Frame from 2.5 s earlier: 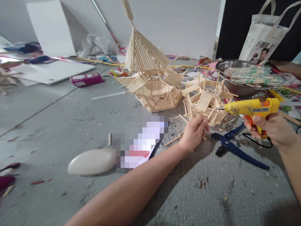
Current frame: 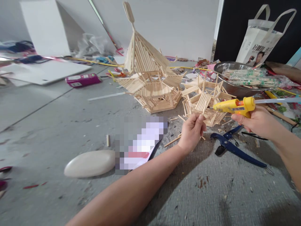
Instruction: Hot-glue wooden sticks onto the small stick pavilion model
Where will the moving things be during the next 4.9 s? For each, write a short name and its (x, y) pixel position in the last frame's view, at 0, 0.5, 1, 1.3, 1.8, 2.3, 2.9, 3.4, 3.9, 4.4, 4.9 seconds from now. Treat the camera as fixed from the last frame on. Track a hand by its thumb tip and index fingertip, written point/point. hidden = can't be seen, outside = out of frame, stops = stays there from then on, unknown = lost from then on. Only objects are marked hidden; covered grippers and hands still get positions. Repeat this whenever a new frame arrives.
yellow hot glue gun: hidden (254, 100) (254, 102) (252, 102) (257, 99) (244, 103) (239, 104) (239, 104) (238, 104) (238, 103) hidden
short wooden stick: (204, 112) (206, 108) (208, 106) stops
left hand: (205, 114)/(204, 122) (208, 113)/(207, 122) (210, 110)/(208, 120) (209, 109)/(207, 118) (210, 109)/(208, 118) (209, 109)/(207, 117) (209, 108)/(208, 117) (208, 108)/(208, 117) (213, 112)/(207, 119) (210, 111)/(206, 120) (210, 111)/(206, 120)

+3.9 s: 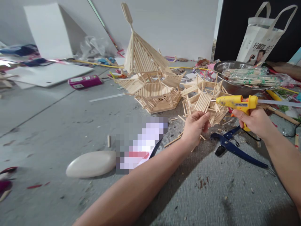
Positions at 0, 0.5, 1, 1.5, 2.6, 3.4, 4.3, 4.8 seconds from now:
yellow hot glue gun: (238, 103) (238, 103) hidden hidden hidden (263, 99) (264, 99) (260, 101)
left hand: (212, 112)/(207, 119) (210, 111)/(206, 120) (210, 111)/(206, 120) (210, 111)/(206, 120) (210, 112)/(205, 120) (195, 149)/(194, 150) (211, 131)/(208, 132) (214, 125)/(215, 130)

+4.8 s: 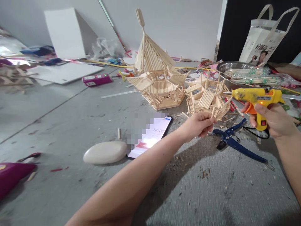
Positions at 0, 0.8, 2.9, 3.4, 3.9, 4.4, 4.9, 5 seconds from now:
yellow hot glue gun: (259, 97) (240, 94) hidden hidden (248, 94) (272, 107) (273, 113) (271, 111)
short wooden stick: (212, 115) (218, 115) (211, 105) (211, 105) (211, 106) (219, 119) (214, 122) (213, 121)
left hand: (216, 120)/(216, 124) (223, 118)/(222, 126) (214, 109)/(209, 116) (214, 110)/(209, 117) (213, 109)/(211, 115) (220, 123)/(216, 127) (214, 126)/(211, 132) (213, 127)/(211, 133)
right hand: (255, 105)/(246, 105) (232, 106)/(230, 101) unknown

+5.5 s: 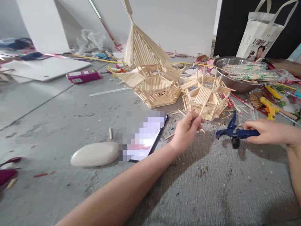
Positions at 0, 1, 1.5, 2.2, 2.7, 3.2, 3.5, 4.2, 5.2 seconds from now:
blue cutting pliers: (237, 133) (238, 125) (240, 127) (244, 120) (239, 122) (238, 116) (227, 121) (243, 112) (245, 115)
short wooden stick: (202, 111) (214, 125) (214, 124) (224, 135) (222, 132) (211, 123) (210, 123) (223, 138) (224, 141)
left hand: (201, 118)/(202, 122) (215, 128)/(212, 138) (214, 129)/(213, 139) (221, 138)/(219, 148) (222, 137)/(218, 146) (210, 126)/(212, 129) (208, 126)/(212, 129) (225, 140)/(222, 150) (221, 143)/(223, 148)
right hand: (248, 139)/(250, 137) (233, 145)/(225, 137) (230, 148)/(220, 135) (229, 126)/(228, 123) (225, 128)/(226, 128) (233, 126)/(231, 116) (231, 130)/(224, 118) (237, 118)/(229, 107) (231, 127)/(230, 116)

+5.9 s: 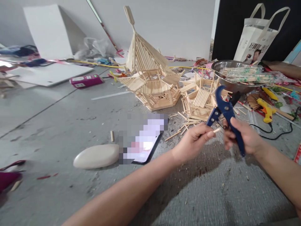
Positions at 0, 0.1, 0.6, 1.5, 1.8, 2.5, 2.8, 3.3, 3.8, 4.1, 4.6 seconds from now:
blue cutting pliers: (228, 112) (226, 110) (221, 124) (246, 121) (238, 130) (247, 119) (234, 112) (254, 113) (235, 111) (238, 132) (239, 132)
short wooden stick: (215, 131) (213, 128) (214, 139) (210, 132) (201, 131) (201, 131) (205, 117) (214, 125) (220, 133) (232, 144) (226, 157)
left hand: (215, 132)/(214, 140) (213, 131)/(213, 139) (208, 137)/(209, 138) (205, 132)/(205, 133) (200, 124)/(199, 127) (202, 124)/(202, 126) (202, 125)/(206, 129) (211, 133)/(216, 138) (218, 138)/(216, 149) (232, 154)/(225, 171) (221, 159)/(220, 160)
right hand: (231, 118)/(225, 127) (233, 116)/(226, 126) (224, 138)/(227, 138) (261, 132)/(266, 123) (258, 135)/(259, 135) (258, 130)/(260, 124) (244, 131)/(244, 127) (268, 145)/(255, 143) (251, 129)/(239, 131) (252, 148)/(250, 157) (235, 152)/(229, 147)

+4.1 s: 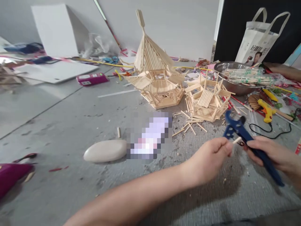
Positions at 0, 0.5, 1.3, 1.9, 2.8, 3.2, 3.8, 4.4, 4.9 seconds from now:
blue cutting pliers: (240, 131) (241, 131) (249, 120) (232, 132) (229, 135) (229, 135) (229, 136) (233, 129) (229, 134)
short wooden stick: (236, 141) (229, 155) (230, 144) (218, 130) (219, 131) stops
left hand: (235, 150)/(229, 166) (224, 156)/(223, 158) (225, 146)/(225, 152) (215, 132)/(215, 138) (215, 135)/(218, 139) (215, 136)/(222, 134) (216, 137)/(218, 142) (216, 134)/(221, 135) (214, 134)/(217, 138)
right hand: (254, 146)/(251, 155) (237, 150)/(231, 146) (247, 141)/(237, 130) (235, 140)/(230, 127) (235, 144)/(228, 130) (235, 143)/(227, 130) (236, 145)/(229, 133) (237, 139)/(232, 125) (235, 142)/(229, 127)

